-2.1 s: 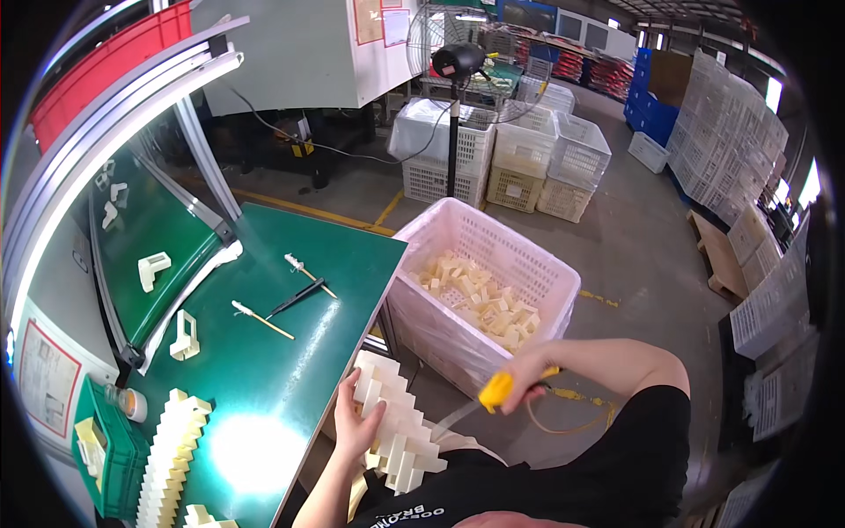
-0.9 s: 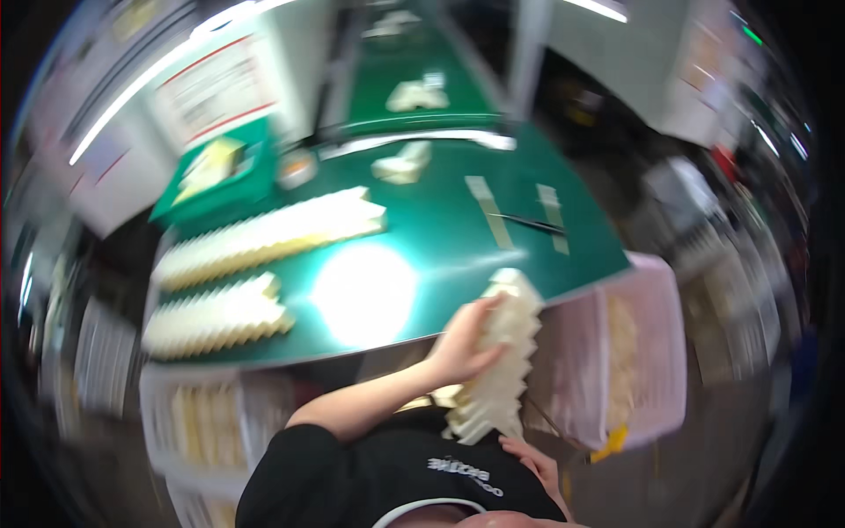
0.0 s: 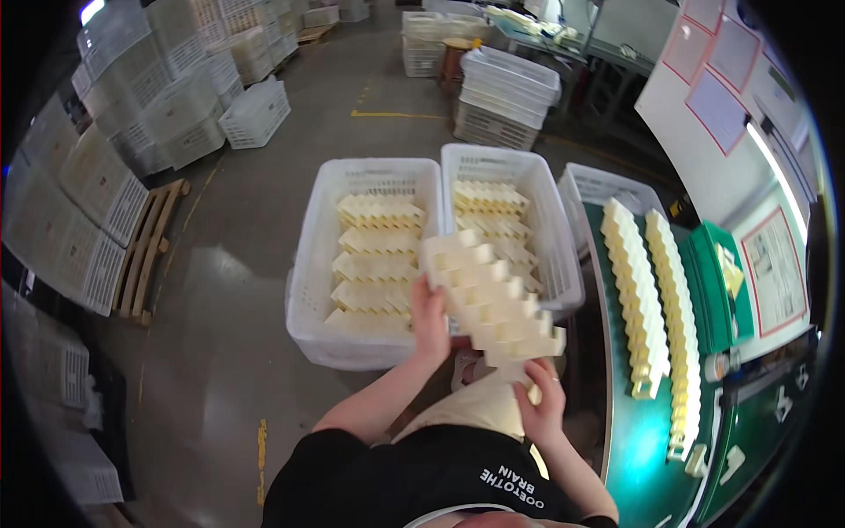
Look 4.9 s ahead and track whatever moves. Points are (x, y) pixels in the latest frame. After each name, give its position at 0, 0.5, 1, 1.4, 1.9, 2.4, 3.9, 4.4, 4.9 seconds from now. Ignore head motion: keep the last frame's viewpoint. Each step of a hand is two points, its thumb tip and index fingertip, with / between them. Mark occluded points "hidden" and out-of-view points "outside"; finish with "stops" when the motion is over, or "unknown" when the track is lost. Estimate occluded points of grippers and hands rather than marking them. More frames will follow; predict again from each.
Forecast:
stack of cream plastic parts: (491, 298) (369, 237) (373, 229) (380, 229) (380, 223) (383, 229) (400, 235) stops
stack of cream plastic parts: (642, 323) (642, 323) (642, 323) (642, 323) (642, 323) (642, 323) (642, 323) (632, 368) outside
left hand: (438, 291)/(432, 274) (349, 257)/(352, 260) (370, 257)/(369, 252) (375, 254)/(372, 250) (421, 250)/(423, 231) (423, 246)/(423, 234) (610, 330)/(621, 309) (647, 334)/(648, 316) outside
right hand: (517, 387)/(526, 365) (398, 259)/(404, 248) (410, 240)/(424, 235) (402, 248)/(425, 228) (527, 331)/(523, 331) (546, 389)/(540, 388) (612, 448)/(607, 441) (619, 418)/(614, 413) outside

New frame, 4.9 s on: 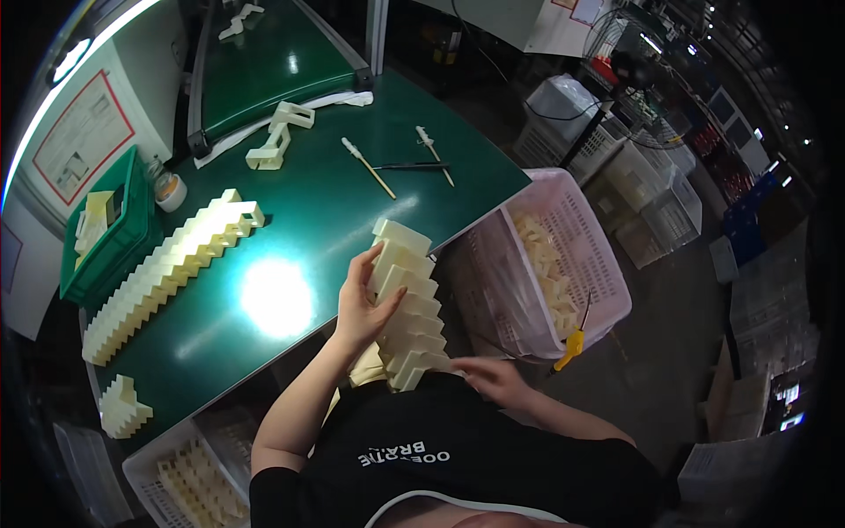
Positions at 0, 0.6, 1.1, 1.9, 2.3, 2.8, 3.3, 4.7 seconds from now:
stack of cream plastic parts: (407, 306) (421, 308) (418, 310) (419, 311) (415, 306) (407, 303) (241, 350) outside
yellow air blow gun: (572, 347) (559, 353) (517, 353) (531, 351) (580, 330) (569, 350) hidden hidden
left hand: (402, 288)/(379, 244) (418, 296)/(401, 251) (419, 302)/(402, 258) (416, 306)/(398, 259) (411, 301)/(392, 255) (406, 296)/(382, 253) (211, 375)/(178, 368) outside
right hand: (470, 379)/(461, 360) (546, 355)/(549, 342) (512, 378)/(515, 373) (531, 378)/(530, 377) (571, 331)/(582, 324) (453, 383)/(440, 374) (371, 349)/(346, 333) outside

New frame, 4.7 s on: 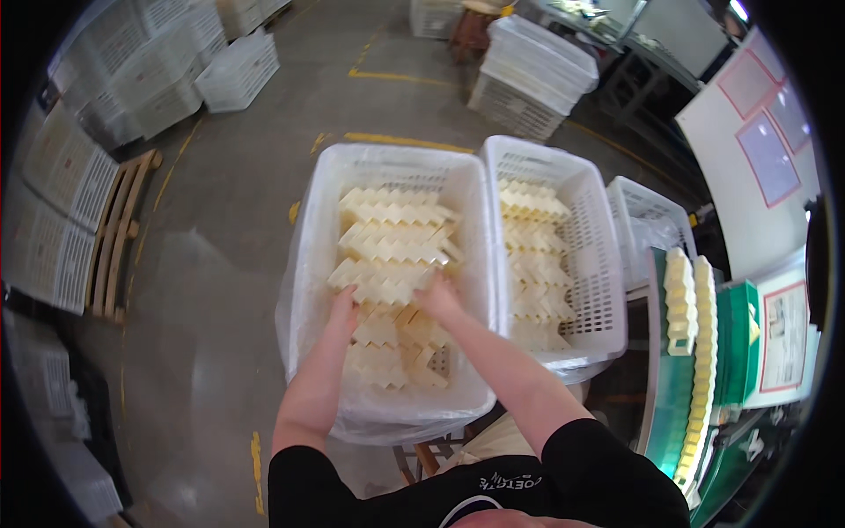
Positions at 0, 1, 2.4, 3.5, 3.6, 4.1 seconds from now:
stack of cream plastic parts: (697, 416) (697, 416) (639, 526) outside stops
left hand: (355, 285)/(354, 281) (651, 450)/(663, 445) (662, 512)/(682, 494) outside stops
right hand: (415, 293)/(437, 270) (646, 469)/(642, 465) outside outside outside outside

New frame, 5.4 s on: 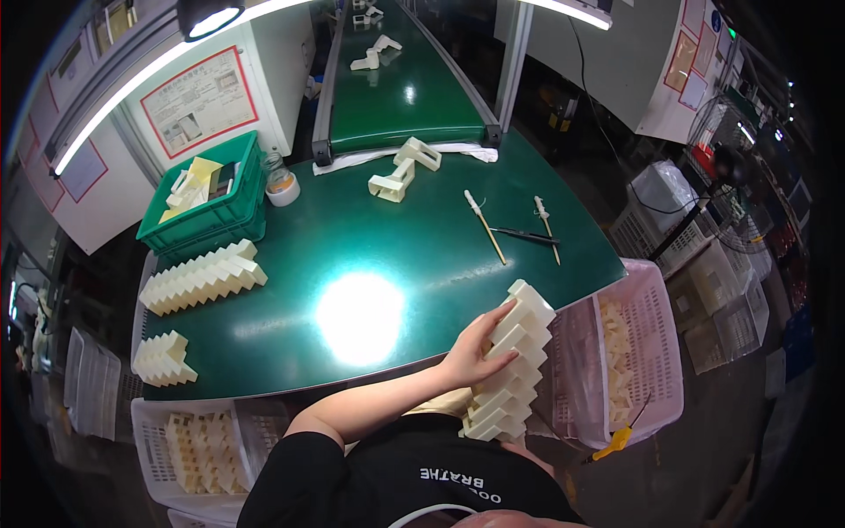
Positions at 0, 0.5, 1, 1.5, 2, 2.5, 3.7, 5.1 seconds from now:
stack of cream plastic parts: (510, 363) (325, 325) (206, 451) (201, 462) (204, 460) (198, 461) hidden hidden
left hand: (512, 354)/(509, 303) (277, 374)/(247, 350) (215, 480)/(217, 475) (210, 480)/(217, 489) (209, 466)/(219, 471) (208, 467)/(212, 464) (188, 416)/(184, 409) (261, 336)/(264, 333)
right hand: (525, 460)/(522, 445) (431, 394)/(416, 366) (226, 446)/(206, 438) (198, 447)/(196, 438) (198, 437)/(198, 427) (195, 447)/(185, 434) (291, 359)/(290, 358) (312, 344)/(315, 340)

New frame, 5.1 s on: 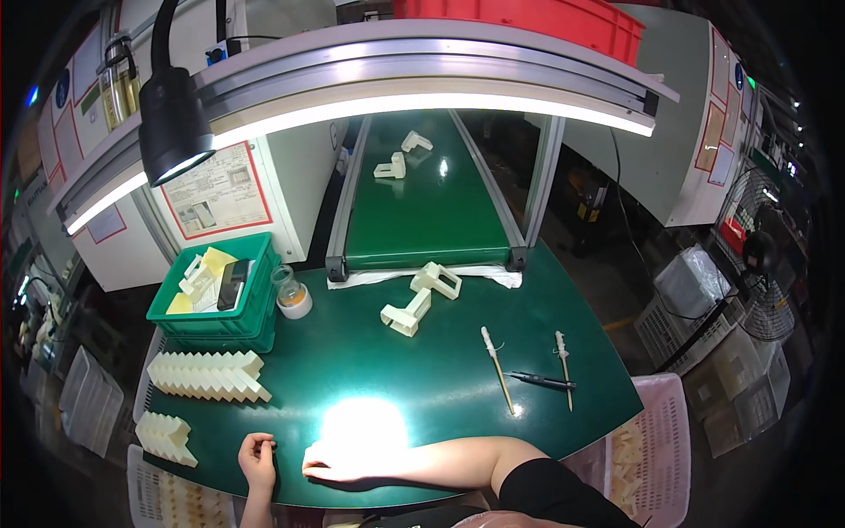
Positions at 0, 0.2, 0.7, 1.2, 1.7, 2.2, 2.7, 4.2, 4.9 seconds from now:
left hand: (266, 441)/(269, 440) (269, 442)/(272, 441) (274, 448)/(278, 445) (274, 444)/(277, 443) (274, 444)/(277, 441) (273, 438)/(263, 423) (272, 416)/(258, 397) (227, 405)/(208, 393) (209, 393)/(194, 389)

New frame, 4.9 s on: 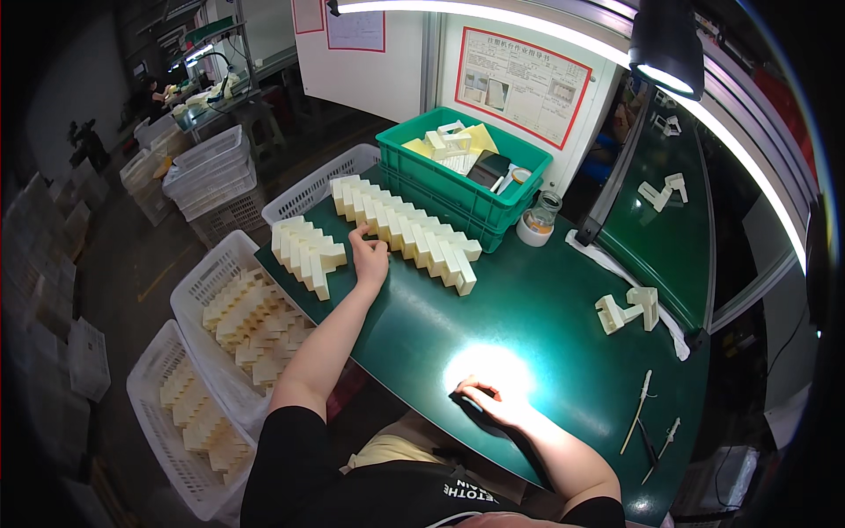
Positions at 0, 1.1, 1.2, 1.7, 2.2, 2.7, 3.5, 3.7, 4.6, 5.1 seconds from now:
stack of cream plastic parts: (405, 231) (405, 231) (405, 231) (405, 231) (405, 231) (402, 231) (532, 379) (536, 392) (551, 417) (547, 423)
wooden stick with cloth tip: (636, 411) (636, 411) (636, 411) (636, 411) (636, 411) (636, 411) (636, 411) (636, 411) (642, 409) (629, 453)
left hand: (382, 243)/(368, 229) (425, 287)/(417, 262) (432, 298)/(427, 271) (433, 301)/(431, 272) (416, 280)/(406, 253) (389, 244)/(372, 227) (481, 403)/(480, 361) (479, 422)/(484, 386) (589, 425)/(599, 422) (589, 429)/(588, 427)
right hand: (462, 393)/(459, 393) (464, 392)/(461, 393) (464, 392)/(460, 393) (463, 392)/(460, 392) (464, 391)/(462, 391) (478, 351)/(479, 337) (590, 421)/(581, 409) (594, 425)/(583, 416) (635, 424)/(640, 413) (612, 466)/(620, 462)

